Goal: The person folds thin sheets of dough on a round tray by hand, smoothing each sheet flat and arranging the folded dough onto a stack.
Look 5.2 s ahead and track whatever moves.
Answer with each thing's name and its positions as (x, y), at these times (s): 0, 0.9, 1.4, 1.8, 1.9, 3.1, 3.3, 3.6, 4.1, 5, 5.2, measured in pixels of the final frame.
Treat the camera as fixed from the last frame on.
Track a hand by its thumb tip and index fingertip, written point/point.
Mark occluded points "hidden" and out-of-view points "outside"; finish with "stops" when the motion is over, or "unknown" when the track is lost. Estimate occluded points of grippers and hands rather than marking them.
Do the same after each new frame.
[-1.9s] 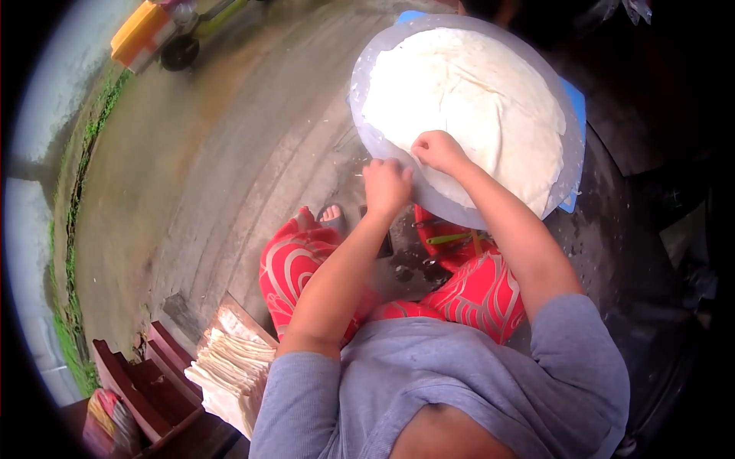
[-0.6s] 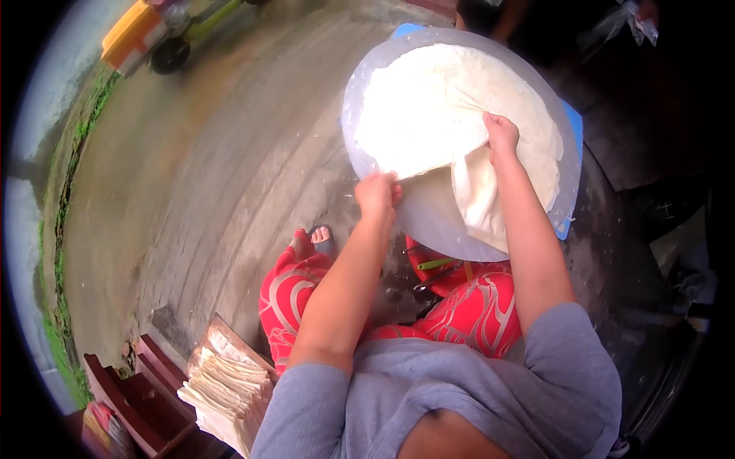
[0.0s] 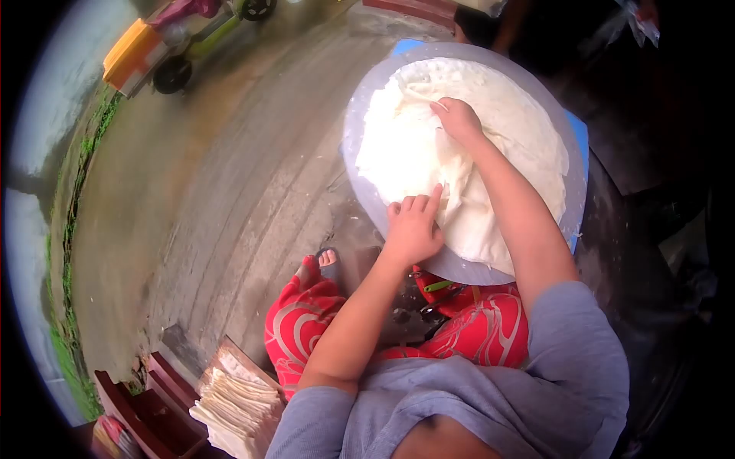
thin white dough sheet: (462, 155) (482, 164) (499, 157) (525, 197) (533, 205) (636, 296) (656, 212) (533, 227) (499, 177) (515, 163) (506, 137)
left hand: (435, 229)/(441, 197) (453, 123)/(460, 96) (444, 110)/(438, 91) (502, 190)/(508, 170) (496, 212)/(497, 184) (613, 227)/(611, 214) (553, 52)/(574, 62) (408, 240)/(416, 233) (382, 189)/(407, 191) (411, 173)/(392, 159) (505, 218)/(451, 166)
right hand: (431, 105)/(437, 112) (478, 144)/(497, 110) (573, 117)/(574, 120) (625, 246)/(618, 248) (629, 258)/(621, 259) unknown

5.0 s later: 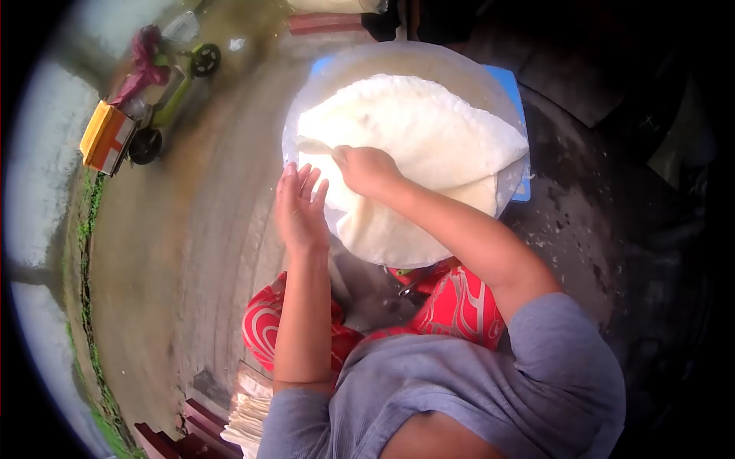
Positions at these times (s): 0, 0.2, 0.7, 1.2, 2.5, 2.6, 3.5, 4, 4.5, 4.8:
thin white dough sheet: (413, 132) (364, 114) (444, 167) (445, 173) (422, 171) (441, 166) (432, 177) (447, 175) (448, 186) (409, 215)
left hand: (300, 172)/(295, 167) (402, 181)/(350, 156) (359, 217)/(366, 199) (397, 231)/(393, 200) (407, 183)/(403, 184) (472, 194)/(461, 192) (400, 245)/(394, 227) (364, 286)/(363, 271) (385, 297)/(385, 285) (350, 273)/(381, 262)
right hand: (332, 164)/(339, 154) (361, 45)/(340, 59) (540, 174)/(525, 165) (549, 196)/(530, 189) (462, 205)/(454, 196) (492, 172)/(477, 175) (464, 171)/(474, 163) (486, 187)/(495, 178) (475, 181)/(483, 184) (418, 183)/(438, 167)

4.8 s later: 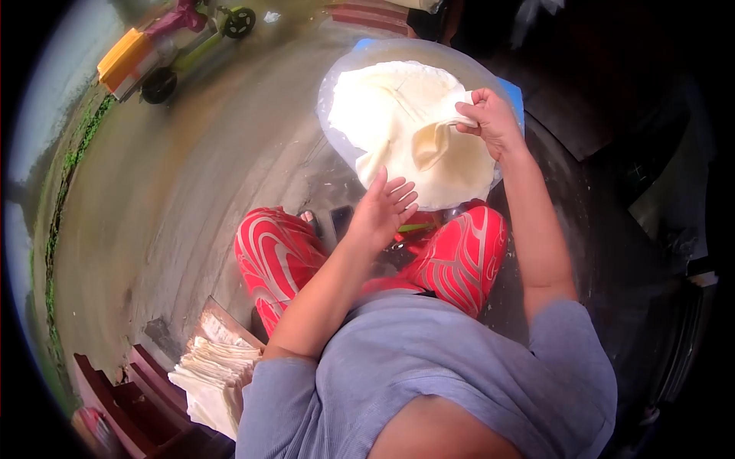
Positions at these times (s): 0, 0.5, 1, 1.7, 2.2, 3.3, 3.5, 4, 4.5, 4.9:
thin white dough sheet: (442, 132) (220, 279) (214, 400) (212, 407) (208, 399) stops
thin white dough sheet: hidden (240, 343) (240, 343) (240, 343) (412, 130) (410, 100) (411, 100) (391, 88) (388, 89) (385, 90)
left hand: (385, 169)/(404, 178) (166, 359)/(173, 323) (214, 439)/(207, 428) (214, 396)/(201, 385) (293, 260)/(291, 243) (375, 163)/(377, 162) (369, 149)/(373, 152) (358, 139)/(361, 137) stops
right hand: (456, 104)/(470, 99) (173, 284)/(178, 261) (198, 402)/(200, 393) (264, 198)/(266, 190) (473, 131)/(485, 124) (407, 147)/(410, 150) (429, 143)/(431, 144) (362, 123)/(364, 124) (369, 143)/(372, 141) (387, 115)/(385, 116)

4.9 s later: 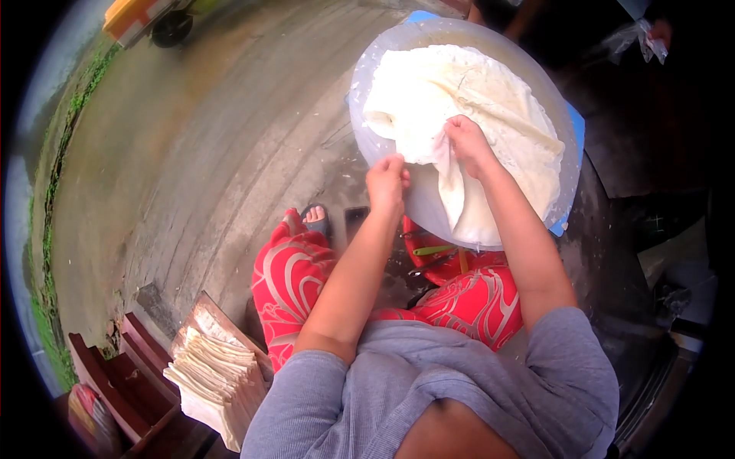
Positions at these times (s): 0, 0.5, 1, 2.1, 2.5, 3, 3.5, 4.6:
thin white dough sheet: (465, 126) (469, 122) (460, 123) (480, 113) (497, 144) (518, 143) (520, 151) (511, 159)
left hand: (404, 155)/(405, 159) (403, 142)/(394, 120) (415, 152)/(395, 125) (383, 57)/(385, 67) (461, 101)/(475, 83) (474, 162)/(480, 161) (481, 182)/(492, 165) (484, 216)/(489, 211)
right hand: (441, 129)/(438, 130) (403, 117)/(406, 91) (522, 114)/(521, 112) (581, 148)/(575, 148) (578, 212)/(578, 210) (532, 185)/(531, 176) (546, 203)/(545, 197) (522, 218)/(519, 212)

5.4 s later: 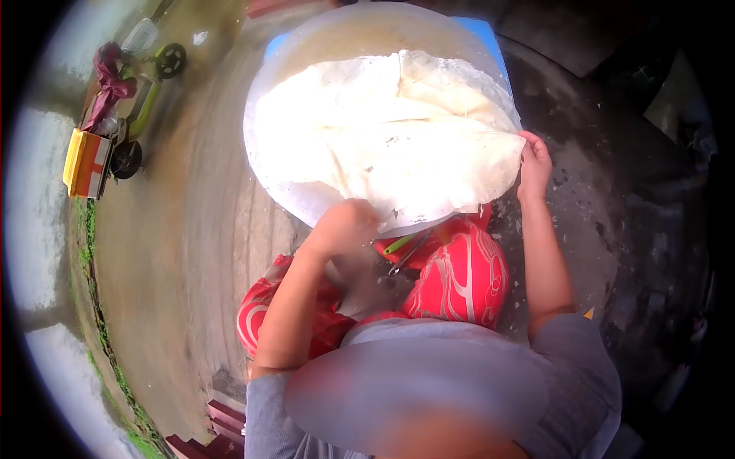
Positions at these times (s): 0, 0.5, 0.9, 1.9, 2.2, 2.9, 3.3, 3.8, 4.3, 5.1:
thin white dough sheet: (402, 138) (406, 130) (421, 129) (485, 128) (537, 142) (658, 168) hidden hidden hidden hidden
left hand: (366, 232)/(371, 229) (417, 171)/(394, 135) (405, 161)/(392, 139) (411, 132)/(405, 104) (410, 132)/(404, 104) (396, 139)/(375, 107) (539, 312)/(553, 286) (576, 416)/(650, 365) unknown
right hand: (518, 144)/(517, 132) (460, 123)/(473, 119) (526, 97)/(523, 84) (647, 110)/(640, 106) unknown

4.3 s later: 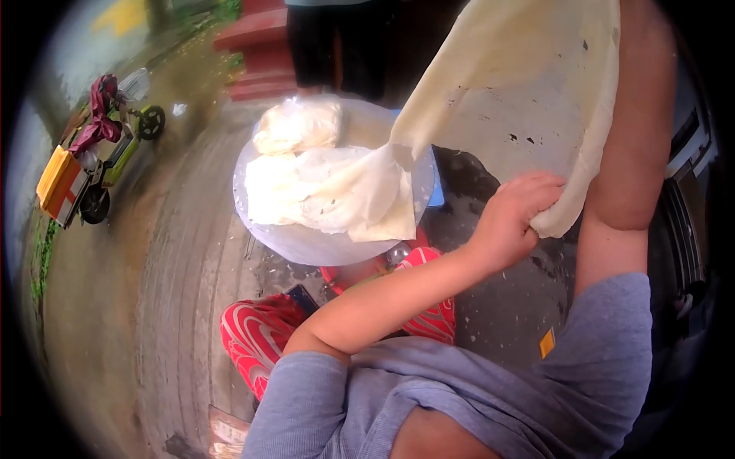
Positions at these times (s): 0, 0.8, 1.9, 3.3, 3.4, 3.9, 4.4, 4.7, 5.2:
thin white dough sheet: (523, 98) hidden (493, 98) (345, 98) (354, 154) (364, 214) (335, 193) (335, 191) (305, 133)

